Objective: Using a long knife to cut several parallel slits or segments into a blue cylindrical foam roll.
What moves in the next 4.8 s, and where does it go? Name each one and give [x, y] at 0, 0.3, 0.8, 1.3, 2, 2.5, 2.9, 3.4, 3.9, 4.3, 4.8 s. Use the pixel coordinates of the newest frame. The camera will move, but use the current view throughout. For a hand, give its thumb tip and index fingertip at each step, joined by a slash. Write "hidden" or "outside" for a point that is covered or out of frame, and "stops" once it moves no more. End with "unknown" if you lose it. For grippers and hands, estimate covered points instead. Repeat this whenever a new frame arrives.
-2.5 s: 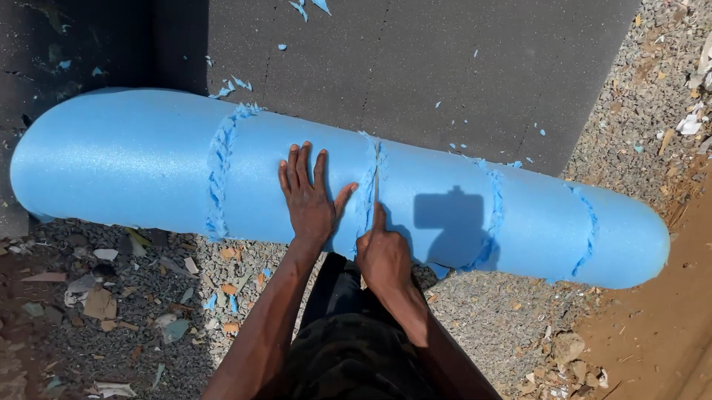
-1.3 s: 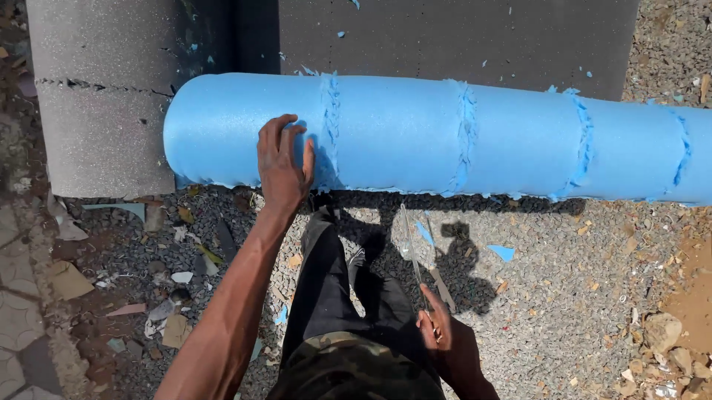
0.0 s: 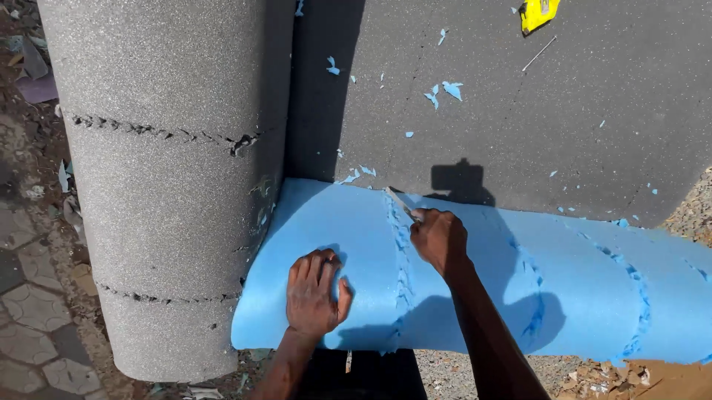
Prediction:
long knife: [405, 207] [402, 198] [400, 184] [387, 181] [384, 194] [392, 207] [393, 192] [387, 183] [384, 184] [389, 174] [390, 205]
left hand: [340, 277]/[338, 269] [360, 195]/[357, 201] [364, 186]/[367, 190] [371, 180]/[369, 186] [372, 182]/[373, 187] [368, 213]/[363, 202] [370, 194]/[366, 198] [372, 189]/[369, 198] [373, 189]/[368, 187] stops
right hand: [420, 224]/[413, 216] [417, 212]/[411, 209] [419, 197]/[411, 192] [404, 193]/[397, 191] [398, 204]/[391, 198] [404, 211]/[403, 212] [399, 197]/[401, 202] [398, 200]/[395, 195] [393, 187]/[391, 188] [395, 178]/[391, 181] [392, 193]/[392, 196]

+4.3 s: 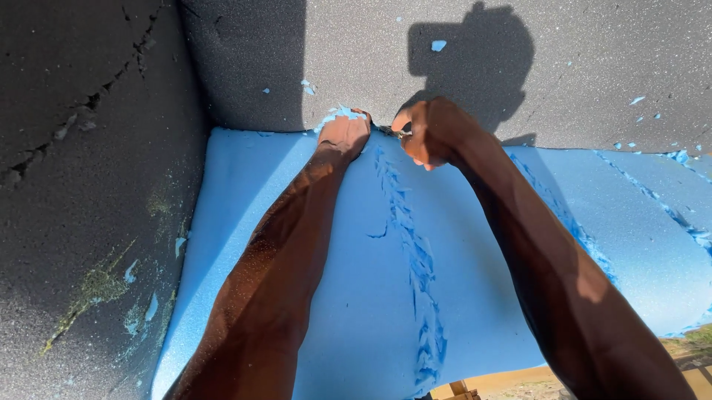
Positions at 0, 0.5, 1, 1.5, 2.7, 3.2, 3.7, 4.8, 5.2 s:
long knife: [395, 132] [390, 164] [394, 166] [400, 162] [396, 199] [413, 207] [421, 225] [401, 228] [404, 223]
left hand: [360, 125]/[354, 134] [366, 127]/[359, 128] [369, 126]/[363, 134] [370, 124]/[365, 131] [369, 129]/[364, 140] [371, 196]/[368, 180] [384, 191]/[380, 204] [364, 175]/[369, 185] [376, 185]/[380, 188]
right hand: [406, 142]/[398, 142] [394, 149]/[392, 148] [385, 145]/[385, 138] [379, 154]/[384, 141] [398, 195]/[395, 183] [391, 181]/[397, 173] [402, 198]/[403, 185] [426, 279]/[419, 263] [418, 257]/[422, 255]

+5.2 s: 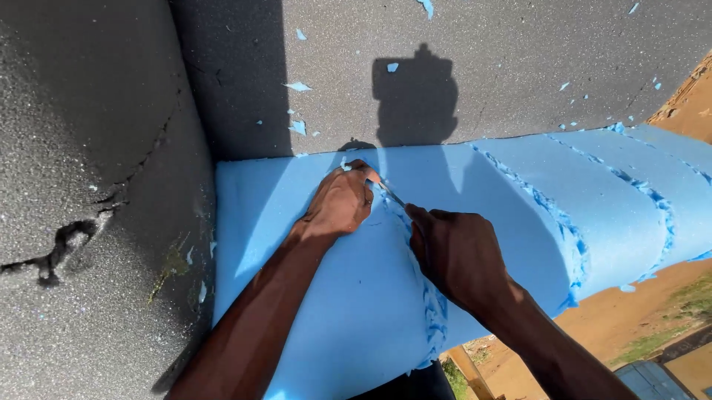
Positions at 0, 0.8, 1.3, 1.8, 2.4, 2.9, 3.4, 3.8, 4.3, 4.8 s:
long knife: [399, 203] [410, 223] [423, 251] [427, 264] [435, 284] [427, 241] [441, 265] [429, 267] stops
left hand: [371, 183]/[375, 186] [367, 179]/[362, 189] [355, 191]/[366, 194] [399, 207]/[412, 212] [386, 202]/[404, 209] [414, 198]/[416, 202] [416, 216]/[411, 205] [400, 209]/[407, 196] [386, 228]/[401, 229] [363, 229]/[381, 239]
right hand: [415, 227]/[418, 227] [433, 247]/[424, 242] [447, 276]/[432, 266] [450, 287]/[433, 264] [459, 310]/[440, 287] [451, 273]/[439, 251] [467, 310]/[457, 280] [451, 298]/[442, 273] [458, 306]/[448, 284] [451, 316]/[444, 290]

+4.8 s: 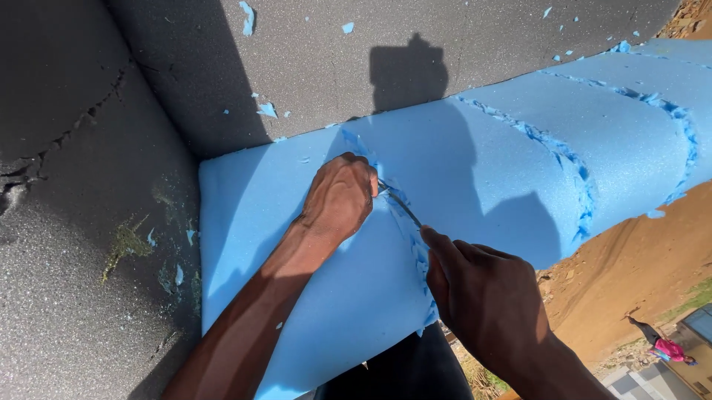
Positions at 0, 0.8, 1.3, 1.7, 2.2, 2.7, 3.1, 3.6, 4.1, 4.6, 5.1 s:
long knife: [409, 214] [441, 262] [440, 283] [461, 309] [458, 336] [485, 372] [485, 382] [460, 355] [457, 358] [444, 353] [436, 347]
left hand: [351, 200]/[371, 207] [356, 191]/[370, 200] [366, 196]/[378, 200] [428, 281]/[420, 263] [414, 283]/[407, 289] [416, 285]/[403, 295] [416, 284]/[404, 292] [447, 345]/[450, 318] [442, 326]/[438, 304] [440, 326]/[434, 314] [448, 354]/[452, 333]
right hand: [439, 262]/[428, 237] [475, 314]/[460, 283] [469, 320]/[455, 291] [488, 340]/[467, 308] [486, 368]/[468, 338] outside/[494, 378] outside/[502, 399] outside/[478, 376] [457, 392]/[461, 366] [445, 387]/[455, 364] [439, 380]/[445, 353]

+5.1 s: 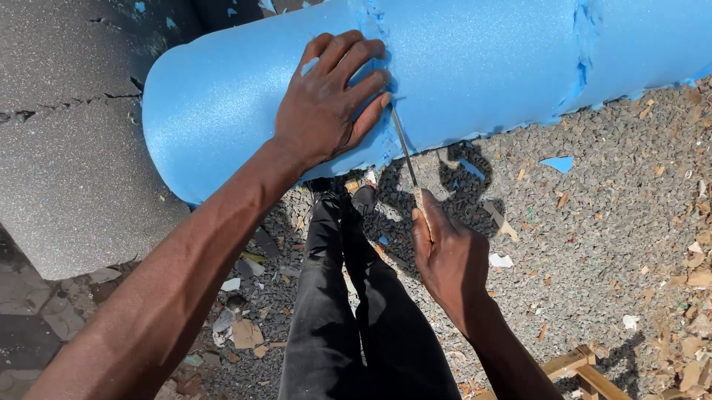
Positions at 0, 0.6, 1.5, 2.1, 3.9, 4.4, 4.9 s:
long knife: [411, 172] [406, 165] [394, 154] [396, 165] [418, 133] outside [362, 10]
left hand: [386, 93]/[389, 66] [386, 98]/[388, 78] [388, 102]/[396, 88] [391, 98]/[406, 85] [354, 25]/outside outside outside
right hand: [419, 219]/[428, 191] [415, 214]/[425, 191] [394, 179]/[399, 177] [395, 188]/[399, 192] [423, 195]/[418, 208] [387, 21]/[412, 29] [381, 22]/[399, 23]

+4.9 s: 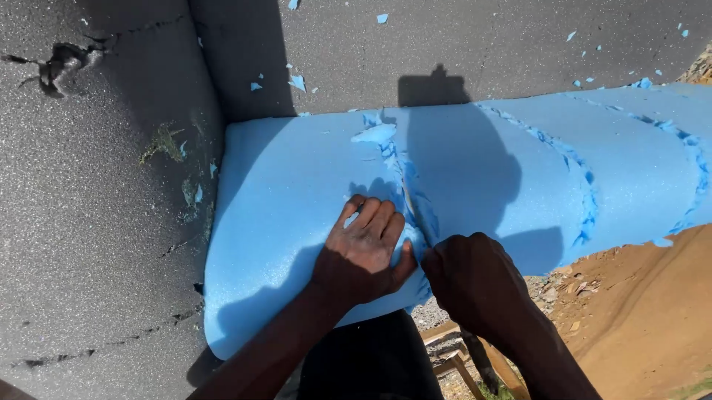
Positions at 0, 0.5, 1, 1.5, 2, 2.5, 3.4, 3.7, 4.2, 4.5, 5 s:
long knife: [423, 233] [438, 295] [421, 302] [414, 355] [452, 183] [379, 103] [375, 128] [384, 135] [420, 204] [450, 280] [439, 302]
left hand: [410, 239]/[398, 228] [416, 258]/[404, 237] [439, 254]/[444, 232] [447, 241]/[444, 246] [370, 118]/[380, 115] [348, 117]/[357, 128] [362, 122]/[353, 132] [334, 134]/[338, 139] [350, 132]/[365, 135] [373, 132]/[375, 136] [427, 296]/[421, 279]
right hand: [439, 259]/[457, 285] [435, 292]/[445, 319] [420, 318]/[424, 328] [421, 391]/[422, 399] [471, 242]/[463, 213] [394, 123]/[386, 117] [373, 118]/[381, 128] [404, 150]/[403, 170] [437, 231]/[419, 220] [464, 309]/[463, 302] [451, 354]/[446, 311]

